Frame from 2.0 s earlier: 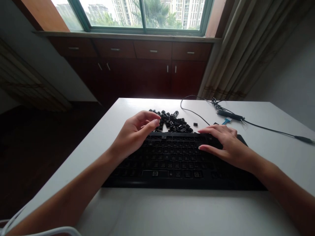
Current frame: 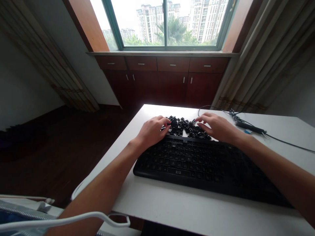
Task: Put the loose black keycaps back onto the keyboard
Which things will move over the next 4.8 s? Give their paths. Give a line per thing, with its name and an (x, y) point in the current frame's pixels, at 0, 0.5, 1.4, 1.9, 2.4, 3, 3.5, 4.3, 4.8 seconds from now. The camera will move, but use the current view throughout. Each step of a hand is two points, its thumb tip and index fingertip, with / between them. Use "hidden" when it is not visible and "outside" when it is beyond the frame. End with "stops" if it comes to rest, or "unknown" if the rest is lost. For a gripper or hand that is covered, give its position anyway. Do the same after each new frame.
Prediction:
wide black keycap: hidden hidden hidden hidden (159, 122) (170, 115) (192, 132) (188, 139) (191, 143)
small black keycap: hidden (190, 125) (213, 133) (214, 133) hidden hidden hidden hidden hidden
left hand: (170, 126)/(170, 125) (178, 133)/(179, 130) (169, 128)/(165, 126) (162, 121)/(165, 120) (163, 124)/(160, 120) (166, 113)/(167, 113) (188, 126)/(192, 129) (187, 132)/(186, 131) (189, 141)/(191, 141)
right hand: (199, 125)/(195, 123) (190, 125)/(190, 125) (216, 133)/(216, 134) (214, 133)/(215, 134) (208, 140)/(201, 137) (204, 142)/(200, 139) (199, 143)/(195, 132) (198, 146)/(195, 133) (196, 152)/(193, 142)

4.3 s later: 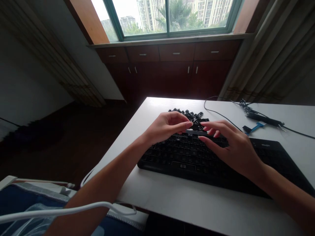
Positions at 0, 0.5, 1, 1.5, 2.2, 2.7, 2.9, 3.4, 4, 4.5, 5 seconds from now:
wide black keycap: (193, 132) (196, 136) (199, 135) (188, 133) (152, 153) (147, 148) (146, 154) (148, 155) (146, 154) (149, 153) (151, 153)
left hand: (193, 125)/(191, 124) (195, 134)/(196, 134) (195, 138)/(198, 133) (178, 139)/(182, 135) (145, 157)/(153, 151) (142, 151)/(150, 142) (144, 146)/(149, 138) (146, 150)/(149, 141) (144, 147)/(148, 141) (146, 147)/(149, 140) (149, 147)/(150, 139)
right hand: (205, 140)/(201, 126) (203, 145)/(199, 135) (202, 141)/(201, 134) (199, 144)/(195, 137) (197, 154)/(191, 147) (157, 164)/(148, 154) (154, 164)/(147, 155) (152, 160)/(151, 159) (153, 157)/(149, 157) (152, 159)/(151, 159) (154, 157)/(152, 155)

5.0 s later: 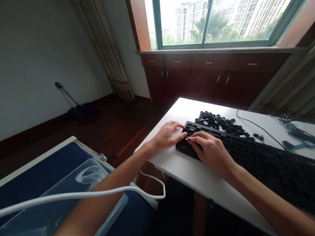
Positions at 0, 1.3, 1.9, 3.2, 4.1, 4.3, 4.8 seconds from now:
long black shift keycap: hidden hidden hidden hidden (227, 135) (236, 129) (237, 130)
left hand: (186, 134)/(186, 129) (189, 135)/(186, 126) (188, 136)/(185, 122) (205, 119)/(201, 121) (221, 138)/(225, 133) (230, 129)/(234, 125) (223, 122)/(226, 118)
right hand: (192, 141)/(188, 141) (192, 143)/(189, 142) (191, 137)/(192, 138) (243, 137)/(241, 137) (236, 143)/(231, 135) (241, 137)/(240, 129) (243, 136)/(241, 130)

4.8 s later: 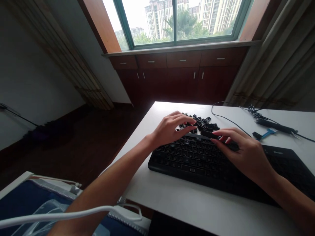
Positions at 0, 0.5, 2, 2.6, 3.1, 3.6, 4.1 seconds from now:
long black shift keycap: (209, 134) (219, 129) (243, 149) (243, 163) (245, 169) (246, 171) (245, 174)
left hand: (194, 130)/(196, 124) (201, 142)/(206, 132) (234, 156)/(240, 144) (239, 164)/(238, 158) (239, 172)/(243, 168) (240, 173)/(245, 173) (241, 176)/(246, 177)
right hand: (215, 141)/(213, 134) (225, 137)/(221, 126) (257, 156)/(242, 151) (257, 173)/(243, 161) (259, 178)/(246, 167) (261, 180)/(248, 174) (262, 183)/(254, 180)

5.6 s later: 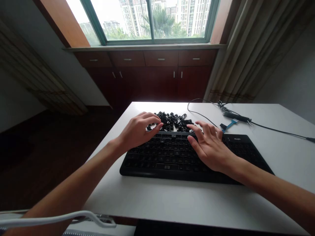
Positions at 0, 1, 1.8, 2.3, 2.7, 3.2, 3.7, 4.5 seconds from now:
black spacebar keycap: hidden hidden (183, 120) (173, 135) (173, 140) (174, 146) (172, 143) (162, 153)
left hand: (161, 126)/(162, 125) (148, 122)/(150, 123) (153, 127)/(153, 128) (164, 138)/(165, 130) (166, 139)/(169, 139) (166, 151)/(170, 144) (165, 143)/(168, 140) (163, 143)/(165, 139)
right hand: (191, 138)/(188, 128) (187, 116)/(183, 114) (188, 117)/(187, 117) (190, 136)/(190, 133) (184, 146)/(186, 143) (184, 153)/(182, 145) (182, 149)/(180, 148) (178, 165)/(172, 161)

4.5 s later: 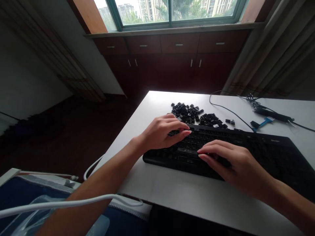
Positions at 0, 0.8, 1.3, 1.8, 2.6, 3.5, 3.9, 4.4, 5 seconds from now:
black spacebar keycap: (191, 146) (184, 162) stops
left hand: (189, 135)/(191, 131) (192, 151)/(196, 141) (176, 117)/(181, 110) (161, 115)/(167, 108) (168, 114)/(169, 115) (169, 108)/(172, 117) (166, 109)/(168, 113) (167, 112)/(168, 111) (171, 115)/(172, 113)
right hand: (206, 160)/(199, 155) (202, 170)/(196, 168) (178, 137)/(176, 130) (170, 135)/(167, 125) (188, 122)/(186, 121) (207, 119)/(211, 121) (185, 118)/(182, 109) (189, 109)/(188, 107) (182, 109)/(180, 104)

